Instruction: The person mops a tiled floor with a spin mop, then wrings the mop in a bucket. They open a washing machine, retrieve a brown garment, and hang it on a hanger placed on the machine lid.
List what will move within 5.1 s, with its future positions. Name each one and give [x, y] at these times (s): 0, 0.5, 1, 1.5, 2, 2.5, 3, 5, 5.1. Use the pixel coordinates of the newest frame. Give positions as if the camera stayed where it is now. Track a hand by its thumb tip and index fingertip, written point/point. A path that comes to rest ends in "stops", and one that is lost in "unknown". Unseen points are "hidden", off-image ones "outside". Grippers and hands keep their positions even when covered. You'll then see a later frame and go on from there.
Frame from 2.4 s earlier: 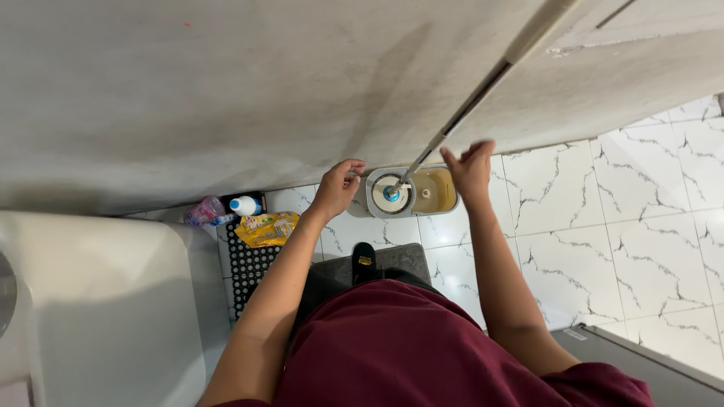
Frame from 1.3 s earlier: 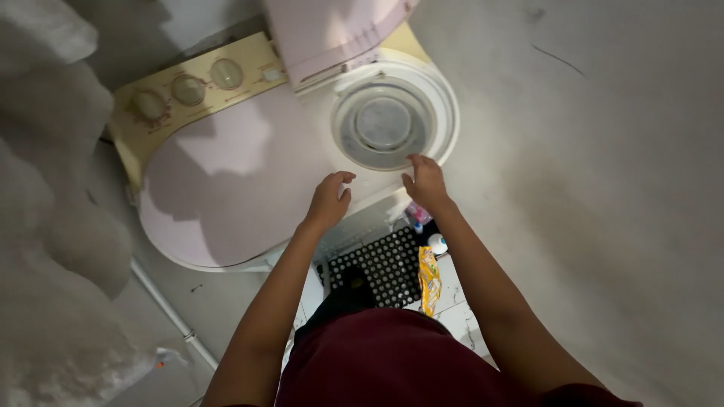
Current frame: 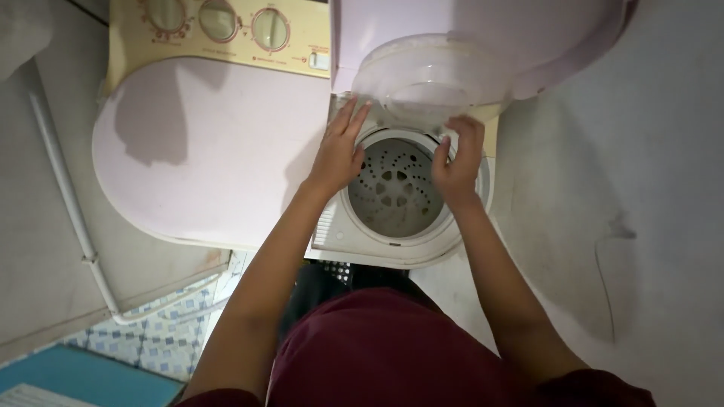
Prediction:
white perforated plastic disc: [395, 188] [395, 188] [393, 191] [398, 200] [394, 199] [390, 194] [207, 158] outside outside
left hand: [358, 147]/[367, 103] [346, 179]/[358, 154] [330, 204]/[343, 189] [330, 200]/[340, 187] [330, 199]/[340, 186] [376, 204]/[373, 180] [195, 145]/[171, 119] unknown
right hand: [448, 138]/[449, 122] [425, 162]/[426, 151] [387, 175]/[391, 139] [397, 186]/[398, 188] [401, 197]/[398, 187] [425, 167]/[418, 130] [295, 196]/[263, 161] unknown

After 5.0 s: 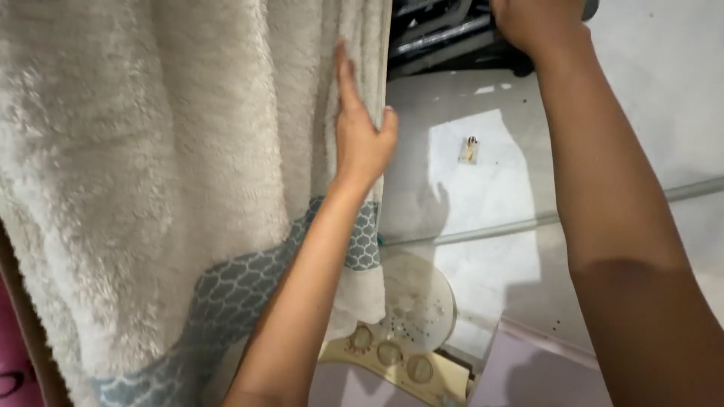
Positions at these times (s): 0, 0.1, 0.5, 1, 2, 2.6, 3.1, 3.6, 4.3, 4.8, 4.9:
fluffy cream towel with patterned band: [204, 187] [195, 178] [184, 169] [205, 154] outside stops
bunch of black plastic hangers: hidden hidden [456, 21] [479, 13] [487, 11] outside outside [495, 177] [355, 405] outside outside
left hand: [386, 109]/[339, 41] [367, 99]/[313, 35] [345, 94]/[295, 29] [366, 95]/[315, 33] [457, 105]/[450, 58] [453, 78]/[444, 38] [453, 72]/[444, 32] [441, 159]/[432, 116] outside outside outside

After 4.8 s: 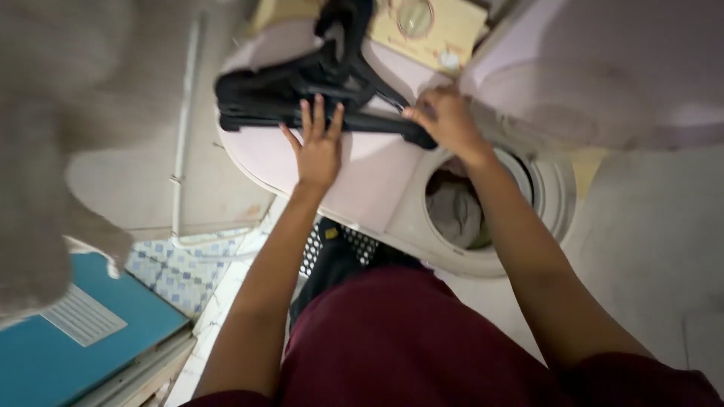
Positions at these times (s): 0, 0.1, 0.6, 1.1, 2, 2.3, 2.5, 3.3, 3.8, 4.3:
bunch of black plastic hangers: [328, 90] [329, 105] [329, 105] [329, 105] [329, 105] [329, 105] [329, 105] [329, 105] [327, 91] [337, 86]
brown shorts with elastic waistband: hidden hidden hidden [485, 189] [239, 276] [74, 297] [125, 242] [295, 233] [314, 238] [332, 223]
left hand: [335, 140]/[339, 106] [341, 145]/[343, 108] [389, 185]/[403, 163] [389, 190]/[397, 169] [158, 291]/[177, 280] outside [159, 324]/[153, 316] [252, 247]/[245, 233] [290, 230]/[286, 216] [308, 166]/[312, 171]
right hand: [407, 116]/[424, 109] [434, 117]/[444, 122] [430, 190]/[433, 190] [534, 175]/[544, 171] [295, 243]/[280, 243] [209, 235]/[179, 226] [280, 264]/[268, 266] [363, 149]/[360, 139] [393, 98]/[401, 87] [398, 97]/[400, 90]

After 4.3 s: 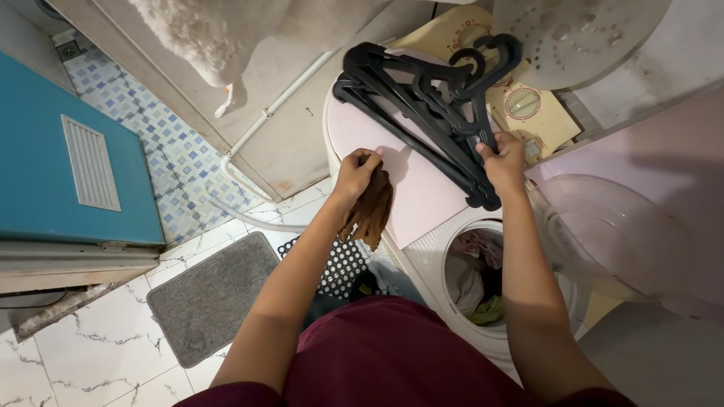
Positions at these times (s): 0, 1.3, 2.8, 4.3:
bunch of black plastic hangers: [436, 111] [421, 116] [434, 150] [434, 150]
single black plastic hanger: hidden [318, 150] [378, 166] [309, 169]
brown shorts with elastic waistband: [368, 209] [288, 219] [324, 216] [302, 206]
left hand: [380, 151]/[378, 160] [285, 174]/[289, 184] [311, 192]/[315, 175] [267, 172]/[258, 171]
right hand: [477, 146]/[481, 142] [431, 137]/[436, 128] [422, 152]/[408, 145] [385, 209]/[380, 176]

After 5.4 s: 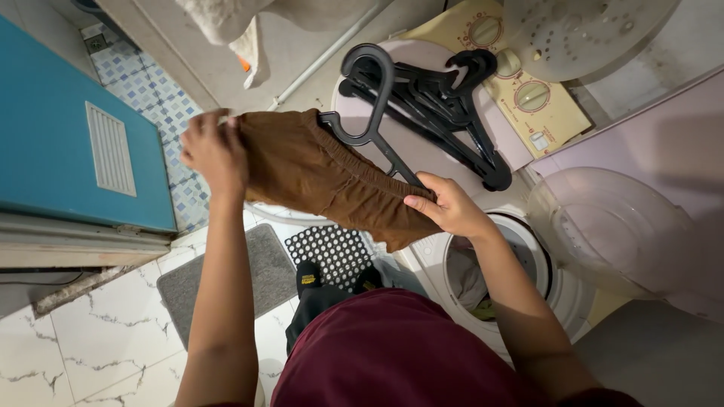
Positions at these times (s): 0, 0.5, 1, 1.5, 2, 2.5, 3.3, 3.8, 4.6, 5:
bunch of black plastic hangers: [433, 104] [437, 95] [440, 90] outside [513, 40] [458, 70] [448, 103] stops
single black plastic hanger: [360, 140] [363, 141] [383, 99] [432, 80] [440, 107] hidden hidden hidden hidden hidden
brown shorts with elastic waistband: [334, 179] [356, 181] [377, 154] [401, 132] [400, 139] [389, 132] stops
small brown shirt: hidden hidden hidden hidden hidden hidden hidden [507, 276] [499, 278] [524, 270]
left hand: [235, 120]/[227, 116] [329, 125]/[303, 130] [348, 75]/[322, 75] [407, 60]/[389, 55] [398, 101]/[382, 78] [429, 141]/[410, 105] [438, 199]/[438, 156] [433, 195]/[435, 159] [434, 207]/[442, 186] [437, 206]/[447, 189]
right hand: [406, 198]/[424, 198] [474, 133]/[488, 125] [470, 143]/[484, 132] [551, 120]/[581, 90] [510, 135]/[526, 118] [472, 134]/[480, 123] [475, 247]/[476, 251] [469, 259]/[467, 257] [486, 277]/[491, 277] [555, 266]/[551, 267]

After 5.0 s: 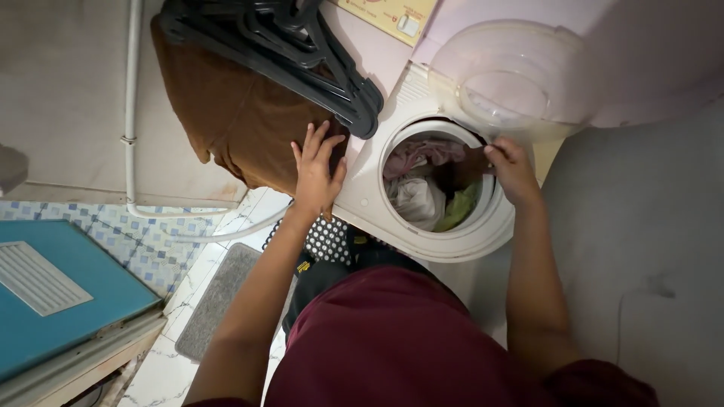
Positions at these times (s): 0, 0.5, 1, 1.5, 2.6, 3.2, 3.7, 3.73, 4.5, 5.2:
small brown shirt: [462, 170] [484, 63] [267, 113] outside [86, 270] [92, 240] [144, 227] [138, 224] [168, 285] [154, 274]
left hand: [343, 162]/[342, 139] [414, 183]/[402, 136] [208, 195]/[211, 181] [156, 223]/[145, 207] [89, 245]/[40, 213] [99, 223]/[60, 204] [104, 243]/[101, 225] [95, 250]/[95, 232] [132, 276]/[105, 274] [107, 295]/[98, 280]
right hand: [487, 149]/[485, 151] [599, 5]/outside outside outside [117, 216]/[71, 190] [124, 195]/[97, 194] [144, 120]/[144, 115] [146, 117]/[147, 111] [179, 184]/[166, 166] [206, 201]/[192, 201]

